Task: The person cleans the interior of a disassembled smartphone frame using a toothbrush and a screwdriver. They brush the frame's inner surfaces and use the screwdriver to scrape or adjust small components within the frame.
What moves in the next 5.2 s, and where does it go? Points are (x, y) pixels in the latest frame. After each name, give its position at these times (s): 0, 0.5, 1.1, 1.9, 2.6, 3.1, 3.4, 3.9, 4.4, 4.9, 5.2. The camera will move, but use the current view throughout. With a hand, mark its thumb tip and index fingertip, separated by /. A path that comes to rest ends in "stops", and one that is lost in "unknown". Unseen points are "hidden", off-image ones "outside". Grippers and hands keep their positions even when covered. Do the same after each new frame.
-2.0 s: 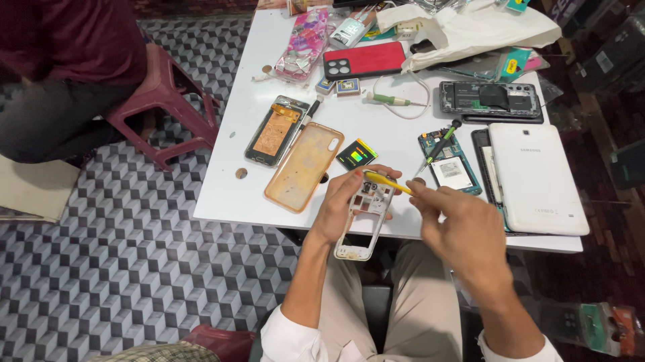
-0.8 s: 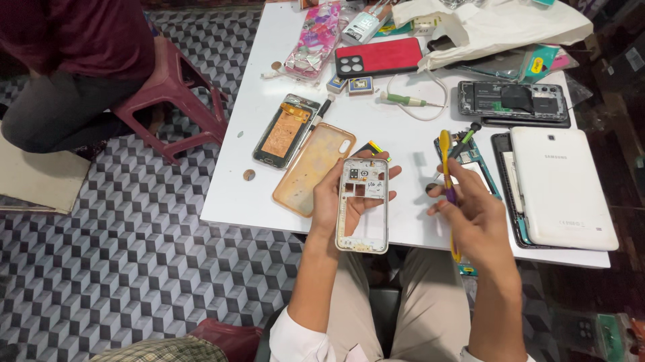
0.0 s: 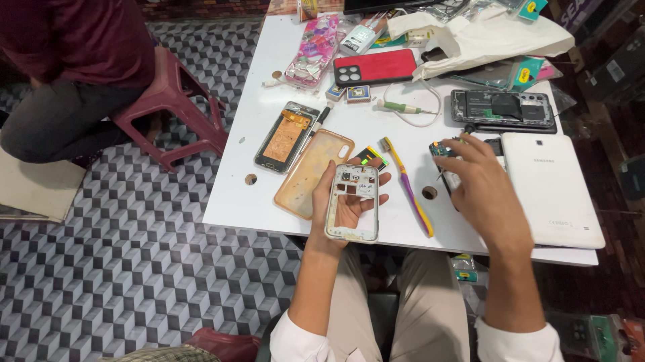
white smartphone frame: (353, 203) (351, 208) (364, 217) (370, 226) (373, 231) (374, 234) stops
black and green screwdriver: (467, 132) (444, 162) (418, 195) (437, 210) (424, 218) (428, 220) (421, 223) (427, 220) stops
left hand: (329, 162)/(360, 161) (332, 163)/(368, 156) (346, 168)/(377, 171) (369, 176)/(396, 174) (370, 181)/(395, 181) (373, 181)/(399, 184) stops
right hand: (466, 187)/(438, 159) (472, 149)/(461, 134) (430, 208)/(424, 184) (423, 207)/(421, 190) (407, 207)/(413, 196) (406, 207)/(411, 197) (404, 207)/(409, 198) (407, 207)/(413, 195) stops

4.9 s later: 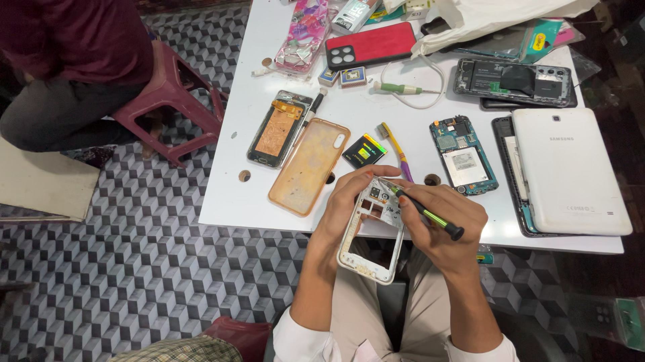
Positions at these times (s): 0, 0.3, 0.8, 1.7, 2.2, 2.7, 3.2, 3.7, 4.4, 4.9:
black and green screwdriver: (425, 211) (425, 211) (427, 211) (430, 211) (419, 216) (428, 218) (431, 223) stops
right hand: (404, 197)/(406, 184) (404, 195)/(408, 185) (405, 197)/(406, 183) (408, 197)/(410, 187) (399, 206)/(404, 192) (409, 201)/(412, 191) (410, 203)/(412, 196) stops

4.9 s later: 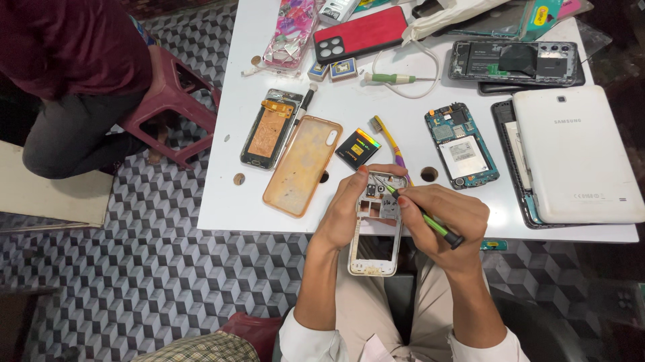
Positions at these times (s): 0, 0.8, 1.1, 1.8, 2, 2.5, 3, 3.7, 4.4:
white smartphone frame: (377, 223) (377, 224) (377, 224) (376, 216) (380, 216) (379, 216) (367, 230) (388, 209) (342, 199)
black and green screwdriver: (424, 216) (425, 216) (424, 219) (401, 222) (403, 214) (406, 217) (512, 215) (479, 235) (438, 139)
left hand: (359, 165)/(400, 175) (360, 166)/(401, 175) (360, 166)/(401, 175) (351, 163)/(388, 163) (351, 162)/(389, 163) (346, 167)/(391, 158) (373, 268)/(385, 188) (420, 207)/(415, 183) (288, 167)/(329, 140)
right hand: (403, 199)/(402, 191) (406, 197)/(404, 191) (404, 199)/(403, 192) (388, 212)/(384, 194) (389, 205)/(387, 189) (397, 216)/(391, 196) (489, 214)/(488, 202) (451, 251)/(435, 222) (428, 156)/(457, 169)

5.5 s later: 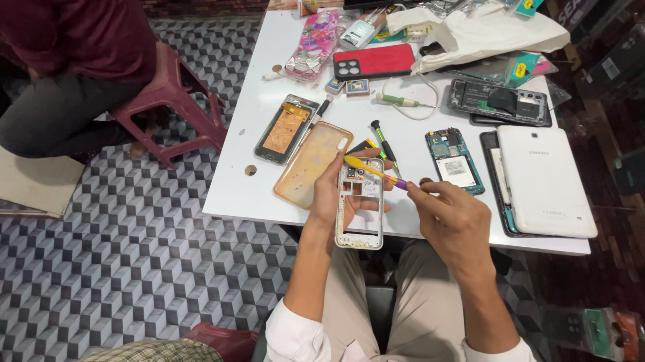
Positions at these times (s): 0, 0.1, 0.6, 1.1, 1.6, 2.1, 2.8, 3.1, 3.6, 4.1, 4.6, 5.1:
white smartphone frame: (361, 203) (360, 202) (361, 203) (361, 203) (363, 211) (368, 212) (366, 209) (367, 208) (358, 200) (352, 198) stops
yellow and purple toothbrush: (405, 185) (404, 186) (410, 187) (405, 185) (421, 194) (425, 200) (388, 232) (388, 239) (367, 258) (359, 258) (357, 248) (352, 241)
left hand: (337, 151)/(377, 150) (337, 151)/(377, 151) (340, 153)/(381, 153) (341, 152)/(380, 154) (349, 160)/(387, 163) (359, 166)/(392, 169) (328, 153)/(382, 161) (313, 155)/(381, 160) (305, 156)/(365, 151) (318, 153)/(357, 151) (323, 154)/(358, 155) (314, 153)/(349, 148)
right hand: (420, 195)/(409, 183) (422, 196)/(409, 185) (425, 195)/(416, 185) (428, 201)/(416, 188) (441, 205)/(426, 193) (444, 220)/(434, 202) (394, 252)/(391, 234) (393, 260)/(390, 237) (370, 280)/(369, 252) (361, 278)/(362, 250) (360, 270)/(360, 245) (355, 261)/(356, 236)

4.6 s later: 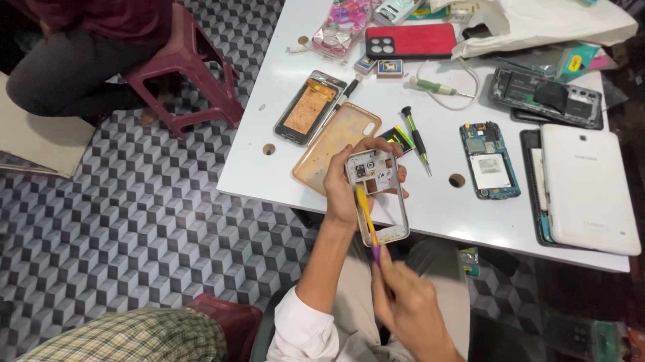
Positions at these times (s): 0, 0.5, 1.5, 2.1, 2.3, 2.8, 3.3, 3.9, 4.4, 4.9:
yellow and purple toothbrush: (376, 250) (371, 242) (392, 237) (403, 237) (392, 252) (414, 236) (413, 226) (413, 258) (411, 251) (417, 242)
left hand: (348, 146)/(387, 152) (339, 145)/(378, 143) (363, 147)/(407, 154) (364, 148)/(407, 158) (359, 145)/(403, 151) (365, 151)/(412, 156) (361, 149)/(408, 150) (360, 151)/(404, 153) stops
right hand: (376, 273)/(379, 247) (371, 263)/(375, 238) (388, 259)/(393, 235) (400, 259)/(403, 242) (396, 264)/(400, 241) (414, 252)/(419, 235) (414, 244)/(418, 223) (411, 275)/(416, 252) (408, 270)/(412, 246) (408, 266)/(410, 250)

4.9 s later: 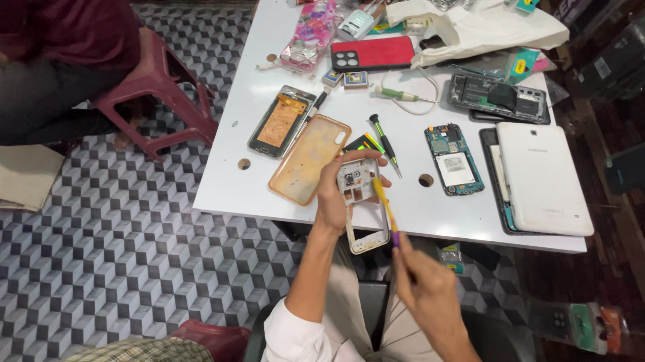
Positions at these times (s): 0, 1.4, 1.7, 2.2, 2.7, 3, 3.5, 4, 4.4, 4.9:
white smartphone frame: (363, 205) (362, 206) (361, 202) (359, 201) (357, 197) (353, 192) (346, 189) (349, 191) (347, 190) (353, 194)
yellow and purple toothbrush: (395, 237) (378, 235) (403, 248) (413, 258) (399, 268) (380, 263) (372, 265) (372, 266) (357, 243) (360, 234)
left hand: (335, 157)/(376, 157) (338, 157)/(380, 157) (326, 156)/(366, 149) (324, 161)/(366, 149) (304, 161)/(364, 152) (300, 153)/(354, 145) (315, 151)/(348, 139) (316, 150)/(348, 141) (315, 151)/(343, 144) (326, 151)/(358, 147)
right hand: (389, 260)/(389, 245) (383, 250)/(385, 228) (405, 268)/(407, 245) (419, 275)/(416, 250) (414, 282)/(407, 261) (387, 276)/(385, 255) (375, 282)/(373, 262) (373, 282)/(372, 257) (359, 263)/(361, 240) (364, 258)/(365, 233)

